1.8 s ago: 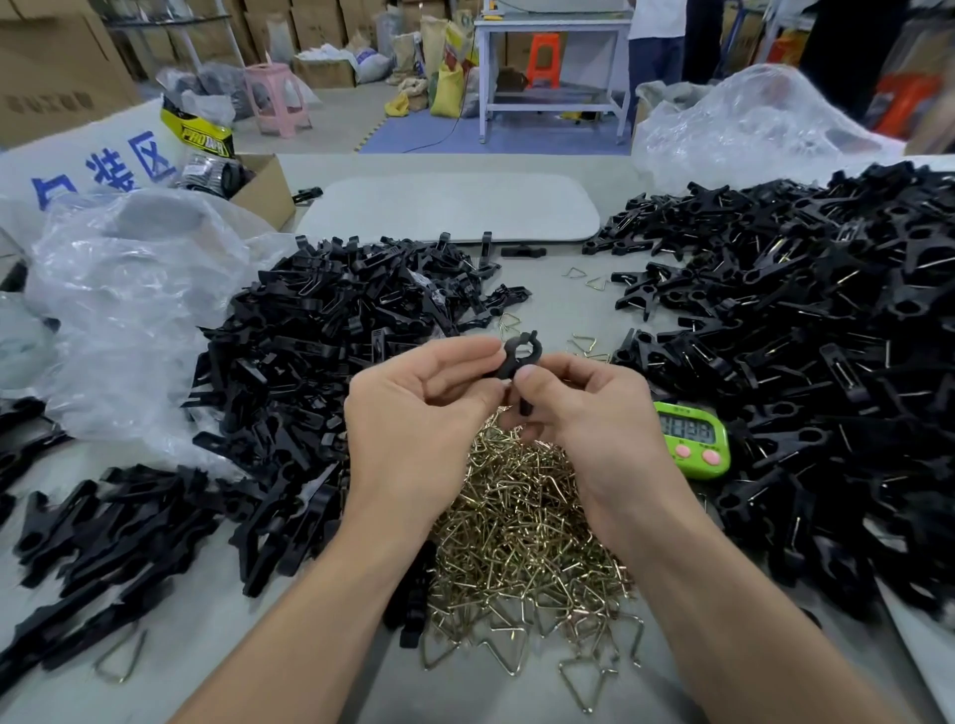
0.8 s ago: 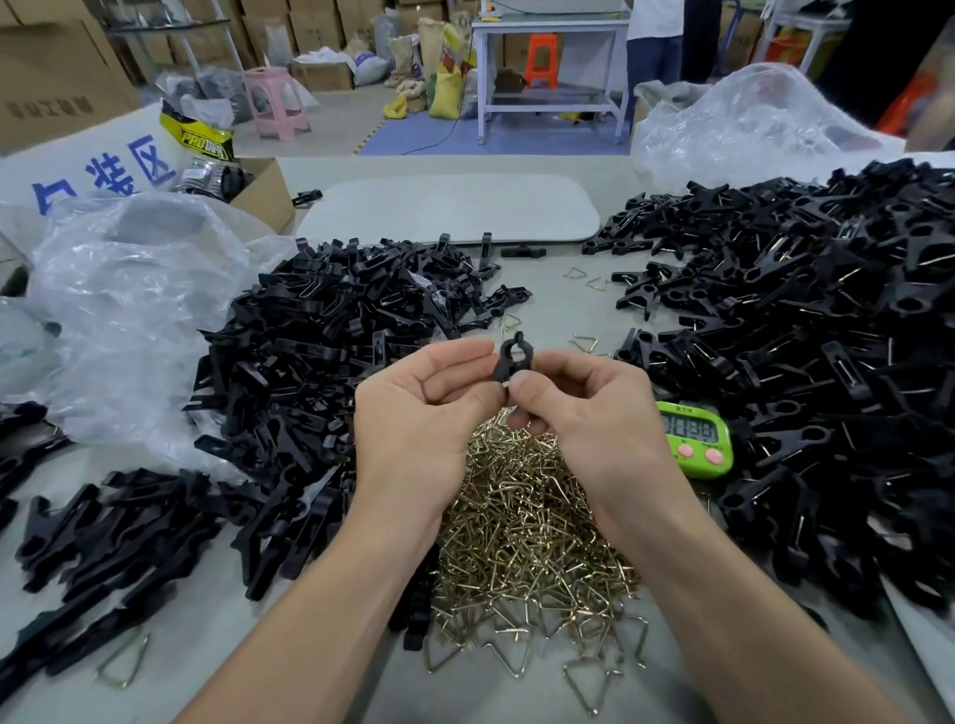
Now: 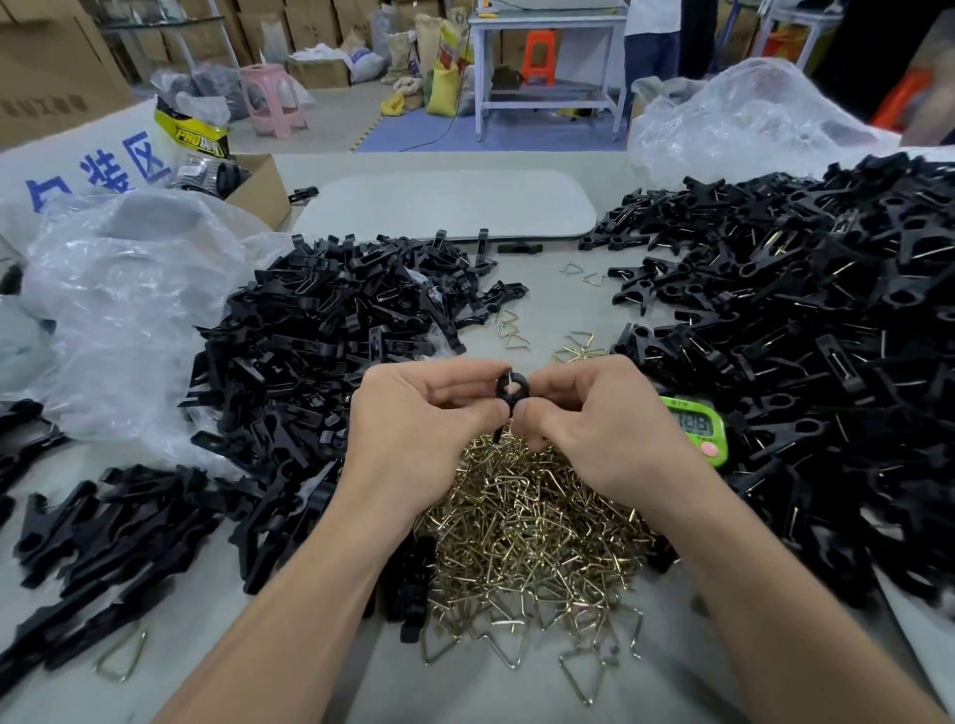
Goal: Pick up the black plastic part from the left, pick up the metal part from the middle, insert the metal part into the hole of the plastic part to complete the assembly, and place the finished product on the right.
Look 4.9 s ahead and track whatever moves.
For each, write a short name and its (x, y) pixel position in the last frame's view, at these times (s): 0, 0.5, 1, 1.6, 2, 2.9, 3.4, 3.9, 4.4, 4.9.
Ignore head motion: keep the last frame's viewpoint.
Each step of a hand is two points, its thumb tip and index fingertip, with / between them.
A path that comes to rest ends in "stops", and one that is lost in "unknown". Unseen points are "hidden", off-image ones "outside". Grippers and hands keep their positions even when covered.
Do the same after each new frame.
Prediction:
black plastic clip: (512, 393) (510, 394) (530, 394) (424, 333) (425, 332) (461, 360) (501, 373) (508, 369) (512, 370) (511, 378)
triangular metal spring: hidden hidden hidden hidden hidden (558, 397) (548, 375) (555, 382) (558, 385) (540, 386)
left hand: (510, 413)/(510, 365) (506, 415)/(506, 364) (510, 370)/(512, 364) (415, 364)/(416, 315) (415, 361)/(415, 314) (453, 382)/(452, 339) (495, 402)/(497, 354) (508, 396)/(507, 345) (513, 396)/(516, 348) (512, 407)/(514, 354)
right hand: (511, 409)/(514, 434) (508, 404)/(505, 422) (495, 400)/(498, 402) (497, 407)/(481, 364) (482, 427)/(485, 425) (563, 384)/(569, 407) (548, 356)/(549, 383) (548, 353)/(552, 380) (555, 358)/(559, 389) (539, 355)/(545, 380)

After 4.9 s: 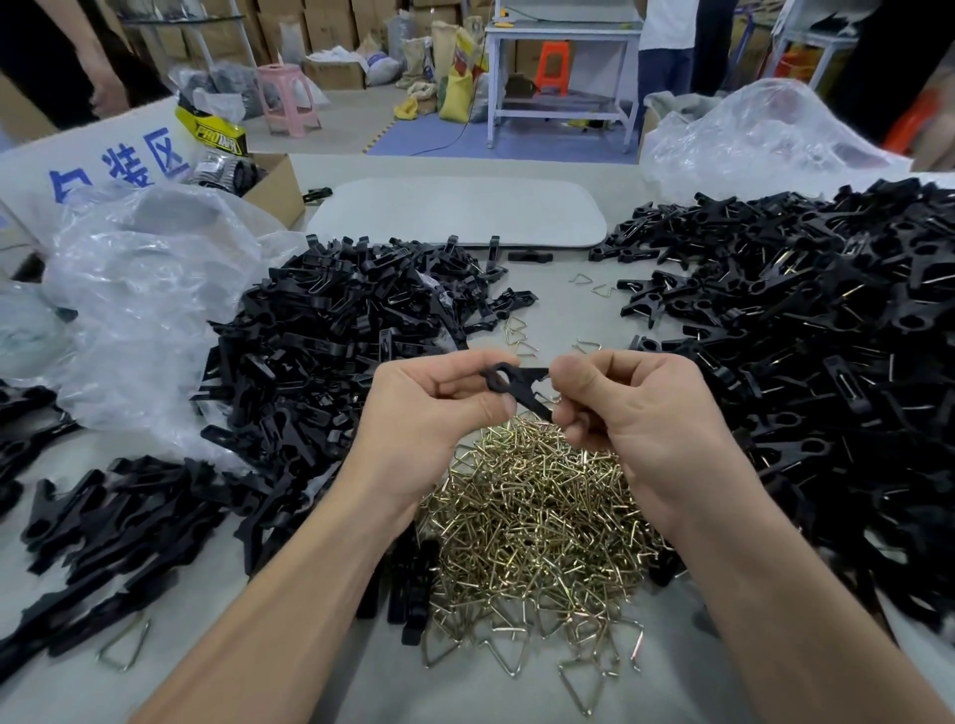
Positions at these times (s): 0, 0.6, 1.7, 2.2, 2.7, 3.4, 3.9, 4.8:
black plastic clip: (519, 384) (523, 376) (539, 373) (619, 322) hidden hidden hidden hidden
interlocked black plastic clip halves: hidden hidden hidden hidden hidden (473, 382) (507, 376) (497, 392)
left hand: (519, 412)/(524, 360) (520, 397)/(530, 355) (513, 401)/(517, 334) (408, 361)/(431, 327) (422, 397)/(409, 363) (477, 396)/(496, 361) (467, 405)/(499, 356) (477, 375)/(485, 355)
right hand: (549, 362)/(554, 387) (543, 387)/(548, 401) (552, 365)/(508, 387) (642, 312)/(596, 315) (482, 430)/(465, 366) (492, 422)/(495, 356) (516, 385)/(497, 398) (514, 401)/(496, 390)

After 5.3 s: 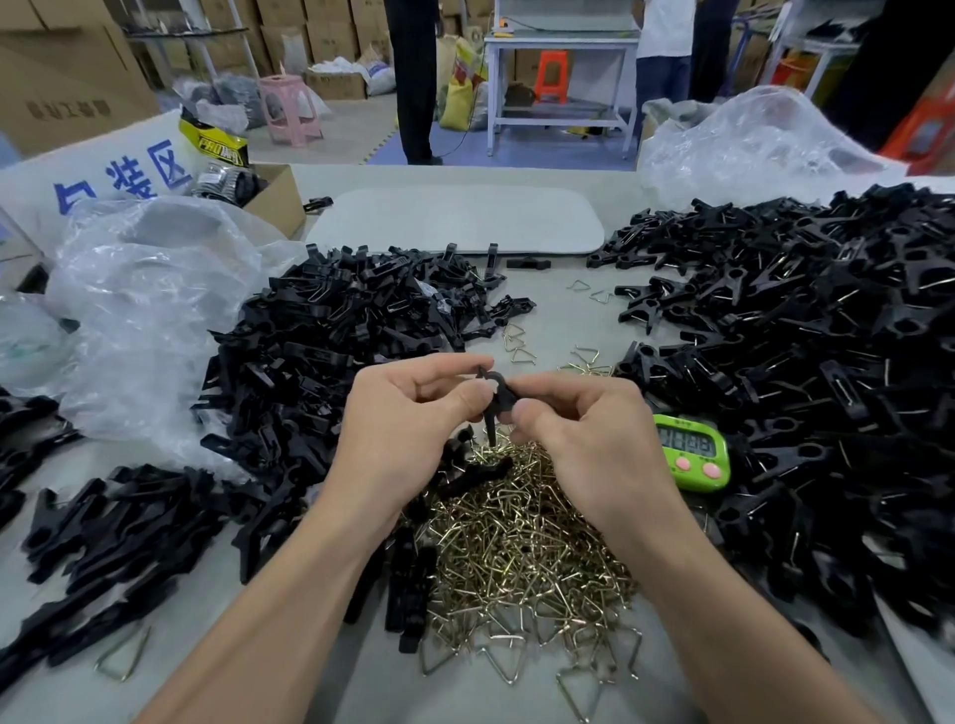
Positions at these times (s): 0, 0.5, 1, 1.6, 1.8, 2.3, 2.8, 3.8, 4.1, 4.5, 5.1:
interlocked black plastic clip halves: (497, 399) (532, 386) (528, 405) (526, 405) (520, 400) stops
black plastic clip: hidden hidden hidden hidden hidden (453, 377) (451, 374) (459, 386) (463, 386) (483, 394) (503, 408)
triangular metal spring: hidden hidden hidden hidden hidden hidden hidden hidden (548, 408) (517, 410) (519, 418)
left hand: (488, 386)/(491, 358) (504, 396)/(498, 376) (454, 424)/(468, 389) (427, 397)/(438, 366) (465, 396)/(469, 348) (429, 362)/(435, 348) (430, 353)/(433, 355) (442, 359)/(448, 355) (446, 360)/(450, 358) (466, 370)/(471, 379) (483, 380)/(503, 392)
right hand: (506, 397)/(483, 373) (529, 391)/(522, 373) (531, 412)/(532, 422) (530, 412)/(530, 421) (520, 406)/(516, 413) (519, 404)/(507, 379) (514, 409)/(518, 418) (543, 404)/(544, 417) (557, 398)/(546, 401) (523, 400)/(537, 340) (515, 397)/(522, 350)

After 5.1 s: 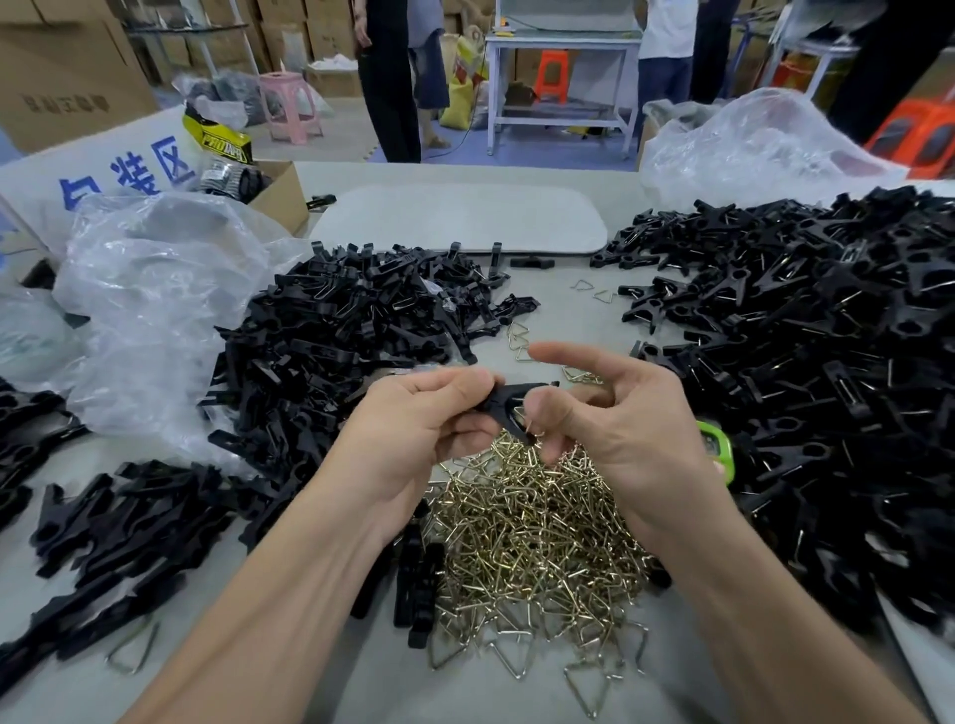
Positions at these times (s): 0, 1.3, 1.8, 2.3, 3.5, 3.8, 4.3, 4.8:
black plastic clip: (510, 405) (519, 393) (532, 395) hidden hidden hidden hidden hidden
black plastic clip: hidden hidden hidden (422, 418) (497, 388) (526, 429) (580, 498) (492, 402)
left hand: (491, 377)/(511, 389) (501, 369)/(511, 358) (419, 332)/(435, 329) (437, 413)/(442, 403) (496, 394)/(496, 341) (525, 430)/(530, 367) (584, 506)/(613, 459) (482, 408)/(478, 366)
right hand: (524, 394)/(529, 347) (530, 371)/(485, 376) (529, 393)/(515, 386) (540, 381)/(543, 337) (501, 403)/(487, 355) (524, 448)/(505, 441) (582, 525)/(573, 528) (578, 482)/(555, 473)

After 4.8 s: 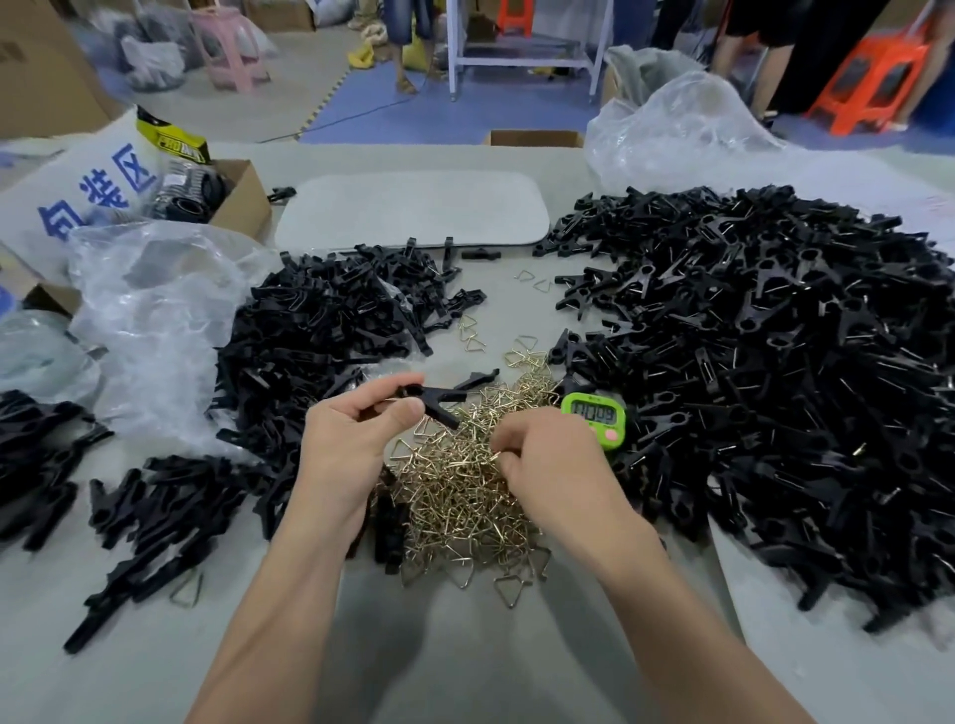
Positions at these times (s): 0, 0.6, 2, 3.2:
black plastic clip: (433, 402) (408, 392) (452, 403) (464, 404)
triangular metal spring: hidden (525, 443) (488, 413) (484, 409)
left hand: (426, 406)/(421, 375) (403, 394)/(398, 364) (447, 418)/(447, 377) (460, 413)/(462, 376)
right hand: (504, 452)/(487, 446) (554, 441)/(525, 450) (490, 398)/(500, 376) (473, 410)/(460, 381)

